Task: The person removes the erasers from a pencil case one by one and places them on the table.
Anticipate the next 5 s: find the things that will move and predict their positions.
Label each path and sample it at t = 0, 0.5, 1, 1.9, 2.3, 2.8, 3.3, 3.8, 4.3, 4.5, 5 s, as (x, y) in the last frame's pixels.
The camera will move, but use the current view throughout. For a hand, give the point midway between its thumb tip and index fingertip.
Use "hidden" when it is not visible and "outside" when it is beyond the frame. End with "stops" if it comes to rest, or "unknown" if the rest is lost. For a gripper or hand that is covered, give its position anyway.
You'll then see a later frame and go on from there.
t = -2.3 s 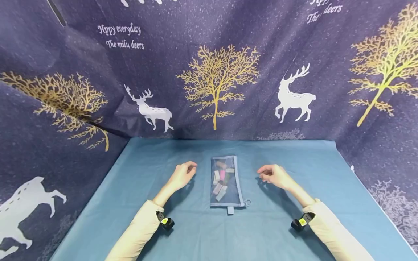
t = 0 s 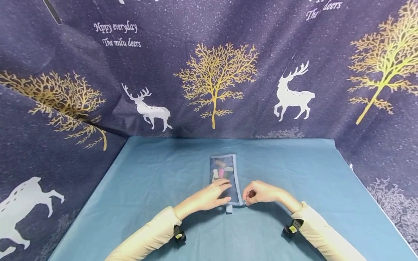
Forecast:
left hand: (230, 193) (233, 199) (233, 203) stops

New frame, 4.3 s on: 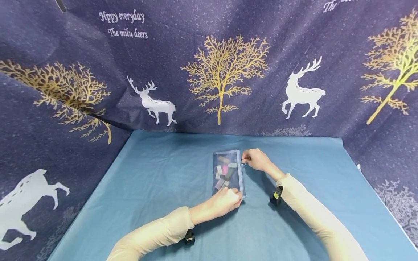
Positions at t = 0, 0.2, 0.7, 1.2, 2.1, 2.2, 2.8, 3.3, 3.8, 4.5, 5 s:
left hand: (240, 201) (240, 201) (240, 202) (239, 202) (242, 190) (244, 189) (247, 186) (246, 180) (239, 174) (233, 171) (235, 168)
right hand: (242, 162) (242, 159) (242, 153) (243, 150) (245, 159) (245, 161) (245, 172) (241, 175) (238, 181) (239, 180) (236, 172)

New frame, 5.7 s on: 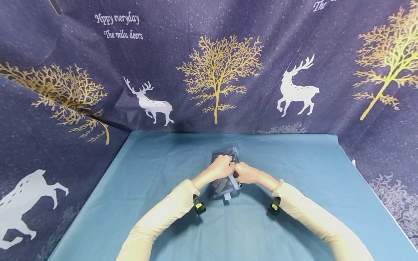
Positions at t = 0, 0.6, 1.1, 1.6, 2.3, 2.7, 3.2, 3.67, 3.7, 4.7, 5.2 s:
brown and green eraser: hidden hidden hidden (233, 171) (234, 170) (235, 171) (238, 170) (238, 169) (238, 169) (245, 167) (247, 166)
left hand: (232, 166) (233, 163) (232, 160) stops
right hand: (230, 179) (229, 173) (230, 174) (230, 173) (234, 172) (237, 172) (239, 171) (239, 170) (239, 170) (246, 169) (248, 169)

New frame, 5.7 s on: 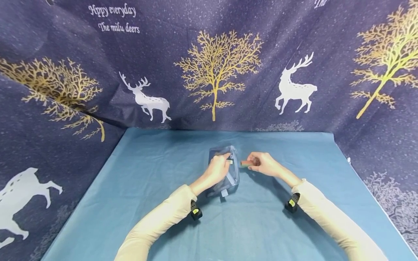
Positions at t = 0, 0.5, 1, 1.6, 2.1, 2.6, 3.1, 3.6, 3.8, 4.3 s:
brown and green eraser: (247, 163) (249, 163) (252, 162) (255, 161) stops
right hand: (247, 166) (250, 164) (253, 164) (257, 163) (258, 164) (258, 164) (257, 160) (253, 159) (251, 160) (249, 164)

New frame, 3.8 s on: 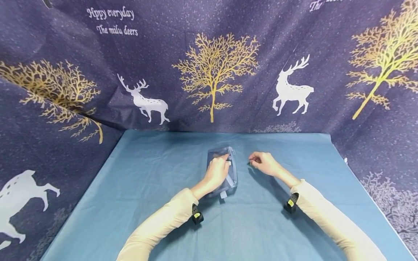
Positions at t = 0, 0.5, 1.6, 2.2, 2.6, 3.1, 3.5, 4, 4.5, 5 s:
right hand: (250, 161) (247, 165) (240, 169) (236, 170) (232, 171) (227, 173) (226, 175) (223, 178) (224, 178) (220, 180)

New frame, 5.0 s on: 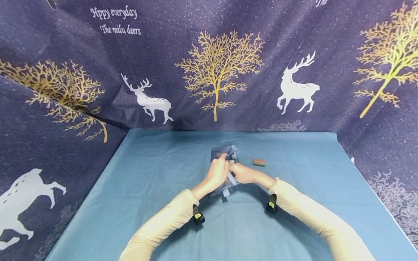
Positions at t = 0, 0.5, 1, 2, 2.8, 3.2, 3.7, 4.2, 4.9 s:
white eraser: hidden hidden hidden (234, 171) (238, 170) (239, 171) (241, 171) (244, 170) (248, 171)
right hand: (223, 179) (233, 179) unknown

